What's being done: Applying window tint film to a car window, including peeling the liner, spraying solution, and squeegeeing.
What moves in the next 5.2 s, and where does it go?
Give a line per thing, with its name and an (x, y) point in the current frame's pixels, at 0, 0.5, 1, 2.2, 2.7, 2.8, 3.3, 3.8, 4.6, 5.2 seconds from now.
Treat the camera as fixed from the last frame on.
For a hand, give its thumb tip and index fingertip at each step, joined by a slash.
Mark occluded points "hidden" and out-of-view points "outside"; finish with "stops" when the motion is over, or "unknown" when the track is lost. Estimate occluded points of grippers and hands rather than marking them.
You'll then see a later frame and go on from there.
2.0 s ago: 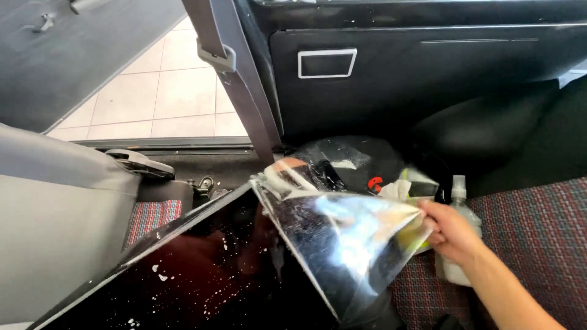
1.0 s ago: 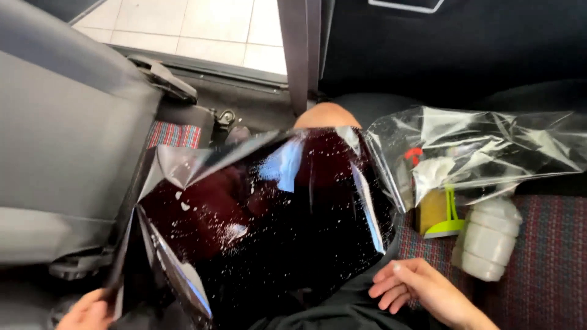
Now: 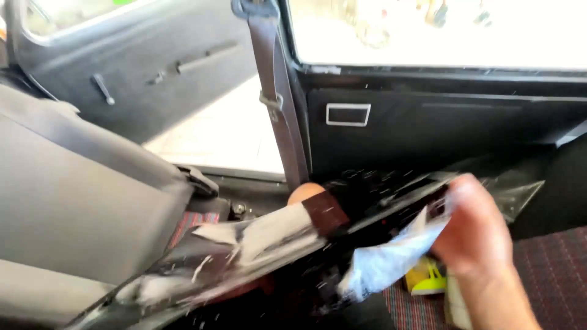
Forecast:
dark window tint film: (275, 257) (408, 118) (510, 21) outside outside outside (539, 68) outside outside outside
right hand: (457, 187)/(437, 181) outside outside outside unknown

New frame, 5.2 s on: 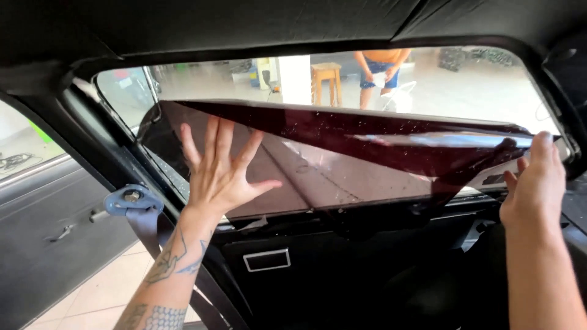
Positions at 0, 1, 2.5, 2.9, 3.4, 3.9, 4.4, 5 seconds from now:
dark window tint film: (349, 165) (318, 152) (291, 131) (259, 134) (245, 134) (255, 132) (258, 129) (251, 130)
left hand: (278, 182)/(260, 132) (266, 165)/(261, 113) (278, 172)/(220, 114) (270, 212)/(230, 176) (257, 218)/(229, 184) (265, 218)/(235, 186) (263, 216)/(232, 185) (263, 221)/(229, 186)
right hand: (547, 136)/(542, 139) (358, 178)/(364, 157) (308, 156)/(314, 112) (219, 173)/(188, 149) (168, 157)/(131, 136) (175, 148)/(143, 117) (176, 146)/(138, 112) (176, 147)/(138, 112)

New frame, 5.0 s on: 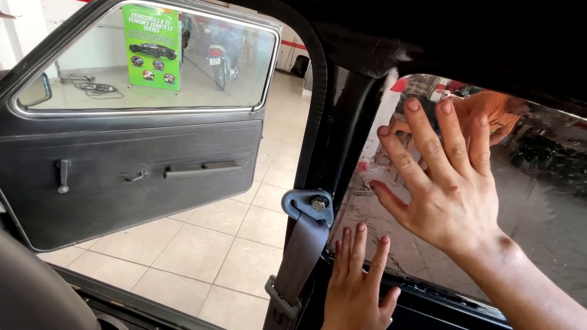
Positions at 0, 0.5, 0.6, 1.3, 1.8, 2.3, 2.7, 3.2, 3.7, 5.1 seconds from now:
dark window tint film: (486, 200) (485, 199) (483, 201) (483, 201) (481, 201) (484, 204) (486, 203) (543, 218) (524, 223) outside
left hand: (400, 291)/(386, 236) (406, 301)/(389, 240) (406, 303)/(390, 240) (406, 306)/(392, 243) (405, 302)/(391, 243) (403, 302)/(390, 242) (405, 304)/(391, 243) (401, 285)/(388, 247) (399, 276)/(394, 233) (430, 281)/(434, 241)
right hand: (374, 177)/(381, 130) (377, 182)/(385, 133) (377, 185)/(386, 133) (376, 211)/(353, 202) (377, 214)/(359, 195) (373, 208)/(359, 188) (374, 208)/(359, 187) (415, 238)/(427, 204) outside outside

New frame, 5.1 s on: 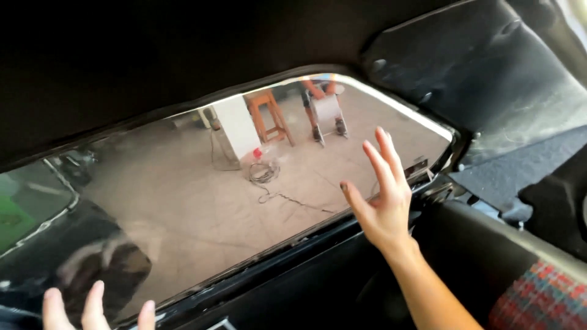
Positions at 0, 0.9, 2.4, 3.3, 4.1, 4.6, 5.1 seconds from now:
dark window tint film: (220, 192) (315, 173) (292, 176) (294, 178) (315, 166) (318, 168) (321, 168)
left hand: (149, 303)/(100, 283) (327, 189)/(354, 144) (320, 189)/(346, 138) (310, 185)/(334, 130) (370, 198)/(380, 175) (357, 178)/(389, 148) (353, 174)/(389, 136)
right hand: (347, 180)/(367, 142) (363, 180)/(430, 145) (374, 179)/(435, 149) (366, 175)/(439, 144) (394, 174)/(401, 160) (385, 171)/(417, 142) (371, 172)/(425, 139)

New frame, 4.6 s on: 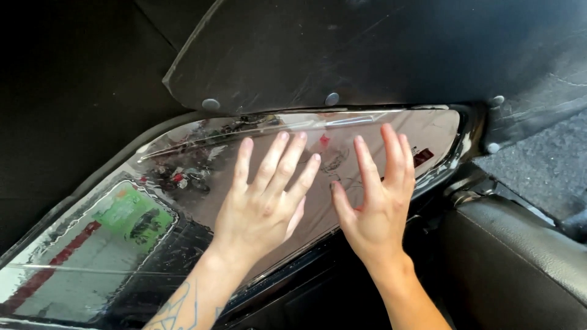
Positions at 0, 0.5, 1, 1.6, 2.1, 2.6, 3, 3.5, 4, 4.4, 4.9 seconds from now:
left hand: (302, 195)/(319, 156) (293, 192)/(311, 144) (265, 198)/(260, 142) (235, 207)/(206, 153) (252, 213)/(233, 150) (252, 213)/(230, 150) (252, 210)/(230, 147) (252, 209)/(230, 146) (252, 209)/(230, 146) (249, 207)/(231, 145) (355, 221)/(348, 189)
right hand: (338, 180)/(358, 140) (325, 182)/(372, 132) (352, 176)/(415, 136) (364, 179)/(419, 136) (349, 181)/(423, 134) (348, 180)/(424, 133) (343, 187)/(391, 140) (359, 184)/(412, 138) (383, 168)/(424, 125) (393, 172)/(447, 133) (428, 177)/(445, 146)

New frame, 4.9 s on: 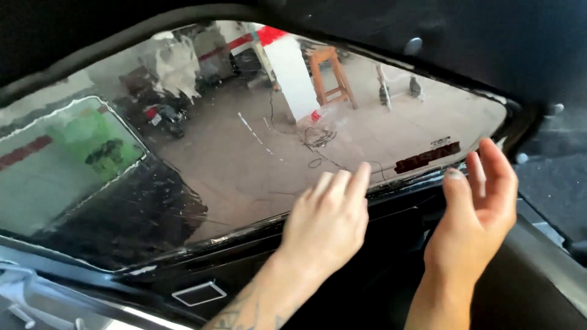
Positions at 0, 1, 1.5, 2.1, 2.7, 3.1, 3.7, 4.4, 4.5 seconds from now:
dark window tint film: (238, 147) (225, 138) (231, 135) (232, 135) (233, 144) (239, 147) (238, 146) (250, 146) (250, 146)
left hand: (361, 201)/(364, 165) (77, 194)/outside (64, 179)/outside (56, 177)/outside (228, 176)/(212, 122) (257, 179)/(281, 95) (255, 174)/(280, 91) (361, 171)/(382, 150) (383, 164)/(408, 149)
right hand: (457, 174)/(487, 146) (322, 153)/(359, 166) (330, 146)/(366, 187) (322, 146)/(359, 196) (332, 163)/(403, 121) (354, 160)/(446, 130) (351, 157)/(444, 127) (476, 235)/(440, 240) (495, 228)/(461, 236)

